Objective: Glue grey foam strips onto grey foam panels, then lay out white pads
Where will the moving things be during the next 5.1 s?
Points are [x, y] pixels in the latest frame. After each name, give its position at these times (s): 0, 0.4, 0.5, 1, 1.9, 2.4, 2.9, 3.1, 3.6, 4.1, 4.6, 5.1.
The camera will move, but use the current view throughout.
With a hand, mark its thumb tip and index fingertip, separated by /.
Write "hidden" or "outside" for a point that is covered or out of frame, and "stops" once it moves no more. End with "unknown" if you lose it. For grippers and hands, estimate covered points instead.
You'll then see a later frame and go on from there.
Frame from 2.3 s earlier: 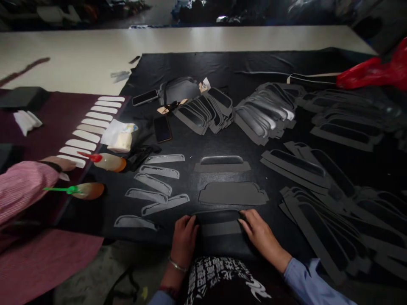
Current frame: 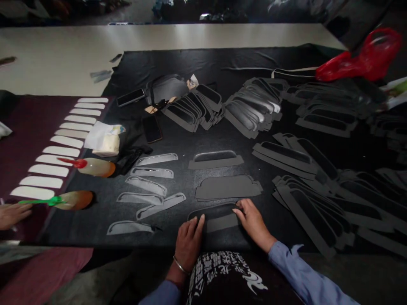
grey foam panel with dark strip: [220, 218] [219, 218] [219, 218] [219, 218] [209, 219] [219, 168] [222, 161] stops
grey foam strip with black face: [162, 206] [162, 206] [162, 206] [162, 206] [162, 206] [162, 206] [160, 207] [163, 206] [179, 220] [216, 195] [223, 189] [220, 183]
left hand: [198, 229]/[203, 217] [202, 227]/[202, 217] [202, 227]/[203, 216] [202, 227]/[203, 217] [200, 226]/[191, 212] [196, 216]/[186, 202] [179, 229]/[173, 219] [156, 220]/[157, 208] [169, 227]/[173, 230] [211, 211]/[208, 198] [216, 203]/[216, 188] [213, 196]/[214, 185]
right hand: [236, 208]/[237, 209] [236, 208]/[237, 209] [235, 208]/[237, 209] [238, 215]/[234, 206] [224, 233]/[216, 211] [233, 178]/[230, 160] [181, 205]/[178, 194] [179, 202]/[180, 198] [201, 225]/[201, 221] [224, 225]/[219, 220] [236, 192]/[232, 185] [233, 186]/[229, 181]

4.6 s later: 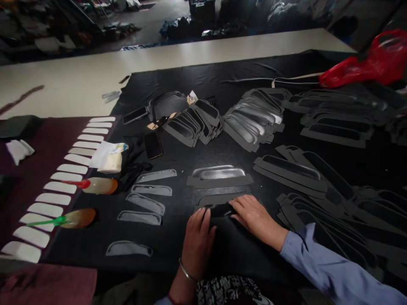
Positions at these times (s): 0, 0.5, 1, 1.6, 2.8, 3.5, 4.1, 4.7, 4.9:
grey foam strip with black face: [219, 211] [218, 202] [218, 202] [228, 201] [229, 202] [228, 202] stops
left hand: [212, 227]/[212, 211] [210, 217]/[211, 205] [211, 216]/[212, 205] [218, 219]/[218, 206] [220, 218]/[223, 205] [218, 219]/[223, 207] [234, 217]/[231, 201] stops
right hand: [234, 215]/[229, 207] [231, 207]/[227, 200] [231, 206]/[228, 201] [245, 207]/[243, 199] [249, 201]/[251, 206] [248, 202]/[250, 206] [249, 202]/[250, 204] [247, 193]/[250, 193] [228, 184]/[227, 179]

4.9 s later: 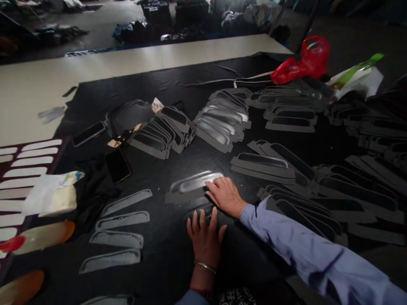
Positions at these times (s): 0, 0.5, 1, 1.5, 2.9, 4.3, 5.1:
right hand: [209, 192]/[207, 186] [211, 182]/[208, 175] [208, 188]/[204, 179] [206, 190]/[200, 183] [217, 186]/[212, 178] [217, 203]/[213, 195] [200, 191]/[198, 178]

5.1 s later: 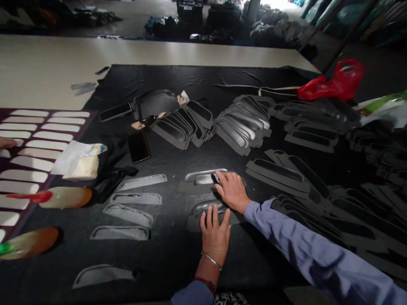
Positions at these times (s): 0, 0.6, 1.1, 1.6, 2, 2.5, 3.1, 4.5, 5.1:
grey foam strip with black face: [216, 208] [220, 206] [224, 208] [223, 207] [221, 208] [221, 207] [220, 209] [218, 209] [209, 186]
grey foam panel: [220, 213] [220, 213] [220, 213] [220, 213] [220, 213] [220, 213] [220, 213] [220, 213] [212, 191]
left hand: [230, 225]/[230, 210] [229, 228]/[224, 211] [227, 230]/[226, 214] [240, 224]/[237, 206] [243, 225]/[238, 207] [242, 224]/[238, 207] [226, 227]/[221, 211] [224, 234]/[218, 216] [214, 239]/[215, 222]
right hand: [215, 186]/[215, 173] [247, 193]/[241, 185] [259, 214]/[251, 205] [260, 216]/[250, 207] [257, 214]/[249, 207] [255, 216]/[246, 205] [249, 218]/[234, 205] [233, 229]/[223, 209] [224, 206]/[217, 185]

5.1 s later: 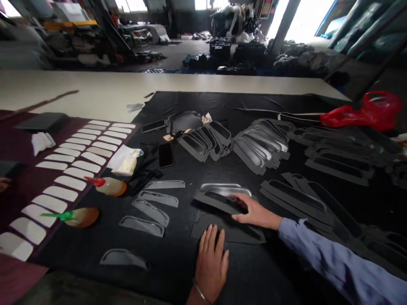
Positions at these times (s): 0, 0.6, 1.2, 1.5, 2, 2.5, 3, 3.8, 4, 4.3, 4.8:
grey foam strip with black face: [222, 198] [224, 191] [227, 187] stops
grey foam panel: [224, 203] [224, 195] [227, 193] stops
grey foam strip with black face: [123, 258] [123, 258] [123, 258] [124, 258] [149, 246] [212, 248] [219, 225] stops
left hand: [222, 250]/[224, 233] [220, 252]/[222, 233] [166, 282]/[168, 268] [120, 279]/[128, 279] [144, 257]/[146, 270] [217, 257]/[216, 266] [211, 236]/[211, 224] [211, 231]/[210, 220] stops
right hand: [234, 218]/[229, 197] [229, 204]/[225, 188] [193, 251]/[190, 238] [147, 272]/[147, 269] [151, 289]/[159, 289] [230, 260]/[222, 244] [234, 232]/[229, 221] stops

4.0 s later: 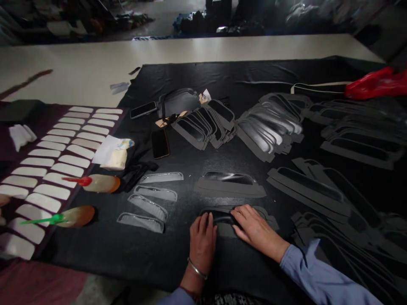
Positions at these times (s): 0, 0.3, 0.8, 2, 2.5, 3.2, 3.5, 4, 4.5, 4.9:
grey foam strip with black face: [221, 218] [221, 217] [222, 216] [235, 218] [233, 218] [232, 218] [232, 218] [234, 218] [227, 218] [226, 217]
left hand: [213, 226]/[212, 215] [212, 226]/[213, 214] [211, 227]/[214, 215] [213, 234]/[227, 222] [215, 234]/[228, 222] [219, 232]/[230, 218] [218, 231]/[231, 216] [219, 231]/[231, 216] [218, 233]/[228, 218] [218, 236]/[226, 221]
right hand: [237, 225]/[230, 216] [237, 224]/[230, 216] [237, 224]/[231, 216] [261, 224]/[260, 226] [262, 226]/[258, 225] [261, 220]/[261, 226] [260, 221]/[261, 225] [262, 214]/[261, 213] [230, 199]/[226, 193] [224, 200]/[224, 189]

